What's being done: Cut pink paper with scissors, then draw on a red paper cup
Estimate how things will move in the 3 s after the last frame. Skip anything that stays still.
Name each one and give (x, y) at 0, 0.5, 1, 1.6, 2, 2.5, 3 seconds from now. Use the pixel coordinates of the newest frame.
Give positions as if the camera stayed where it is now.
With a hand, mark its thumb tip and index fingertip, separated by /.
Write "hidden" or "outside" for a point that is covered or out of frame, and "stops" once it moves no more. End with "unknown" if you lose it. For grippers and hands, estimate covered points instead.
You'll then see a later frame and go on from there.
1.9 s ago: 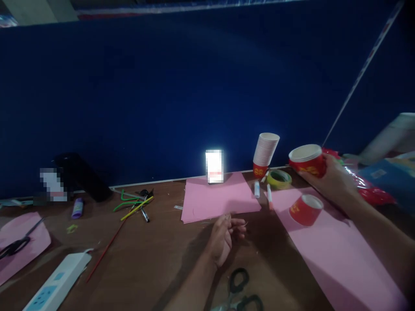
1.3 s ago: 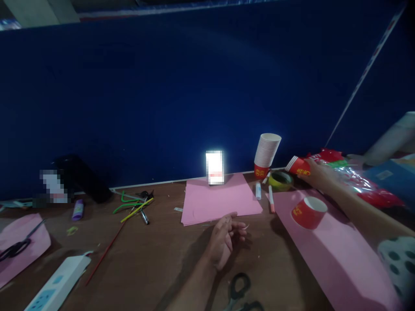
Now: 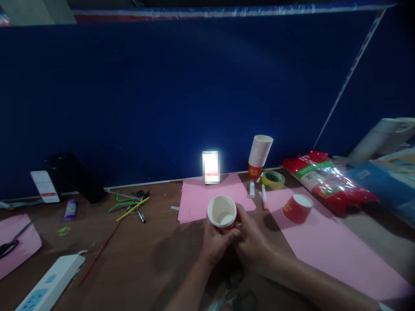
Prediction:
red paper cup with gold print: (223, 221) (219, 222) (218, 216) (217, 215) (214, 217) (217, 218) (224, 222)
short stack of red paper cups: (222, 212) (224, 215) (265, 191) (255, 201) (255, 205) (253, 209) (252, 208)
left hand: (240, 231)/(230, 212) (231, 223)/(220, 207) (227, 221)/(214, 207) (231, 220)/(217, 208) (207, 209)/(208, 204) (207, 209)/(211, 206) (218, 212)/(217, 209)
right hand: (228, 231)/(224, 204) (234, 234)/(224, 226) (278, 208)/(273, 203) (263, 204)/(260, 204) (263, 210)/(261, 209) (259, 218)/(254, 218) (259, 217)/(253, 215)

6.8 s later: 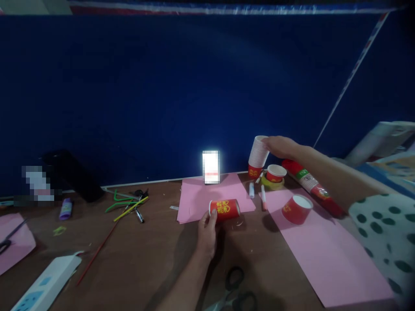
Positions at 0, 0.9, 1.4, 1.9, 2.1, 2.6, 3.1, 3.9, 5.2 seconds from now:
red paper cup: hidden (275, 120) (263, 136) (268, 131) (271, 130) (260, 138) (259, 139) (264, 140) (264, 140)

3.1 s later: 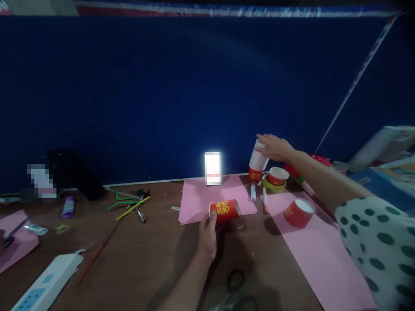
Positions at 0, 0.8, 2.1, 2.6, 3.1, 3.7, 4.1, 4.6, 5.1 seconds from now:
red paper cup with gold print: (224, 211) (224, 213) (221, 217) stops
white marker with pink end: (265, 198) (265, 198) (265, 193) (264, 197) (263, 197) (263, 195) (261, 191) stops
right hand: (256, 145)/(257, 135) (239, 211)/(234, 199) (261, 205)/(264, 202) (260, 206)/(262, 204) (259, 204)/(261, 200) (261, 203)/(265, 196) (259, 200)/(259, 201) (258, 200)/(255, 200) (262, 197)/(257, 202)

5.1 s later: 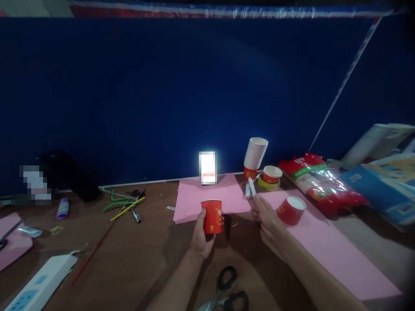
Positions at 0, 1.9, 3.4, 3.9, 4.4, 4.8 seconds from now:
red paper cup with gold print: (212, 217) (221, 220) (213, 214) stops
white marker with pink end: (252, 189) (244, 204) (251, 215) (302, 201) (249, 223) (250, 242)
pink marker cap: hidden (241, 224) (245, 237) (254, 261) (234, 233) (235, 232)
left hand: (206, 209)/(215, 209) (224, 219)/(223, 211) (249, 232)/(248, 254) (257, 257)/(252, 277) (236, 235)/(239, 241) (235, 233)/(242, 242)
right hand: (254, 195)/(250, 201) (241, 204)/(239, 208) (248, 203)/(248, 220) (300, 179)/(301, 191) (242, 227)/(238, 227) (238, 236)/(233, 237)

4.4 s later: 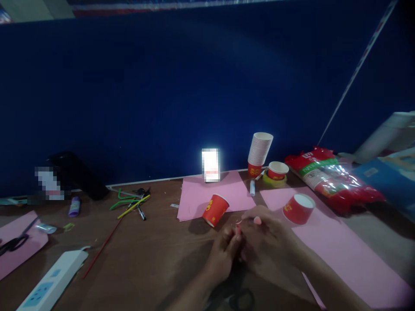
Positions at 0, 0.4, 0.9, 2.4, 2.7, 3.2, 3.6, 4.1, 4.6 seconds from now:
white marker with pink end: (254, 221) (255, 240) (261, 216) (259, 232) (258, 234) (250, 253) (245, 242) (247, 239) (246, 236)
pink marker cap: (238, 231) (239, 230) hidden (261, 215) stops
left hand: (240, 233)/(243, 239) (239, 230)/(246, 240) (221, 219)/(215, 204) (206, 210)/(226, 215) (206, 211)/(225, 215) (209, 211)/(227, 213) (212, 212)/(226, 209) (212, 212)/(226, 208) (213, 214)/(222, 213)
right hand: (246, 225)/(242, 225) (243, 234)/(237, 235) (266, 211)/(262, 211) (245, 226)/(242, 225) (244, 227)/(241, 227) (242, 243)/(230, 234) (237, 235)/(230, 225) (239, 235)/(231, 222) (239, 234)/(231, 220)

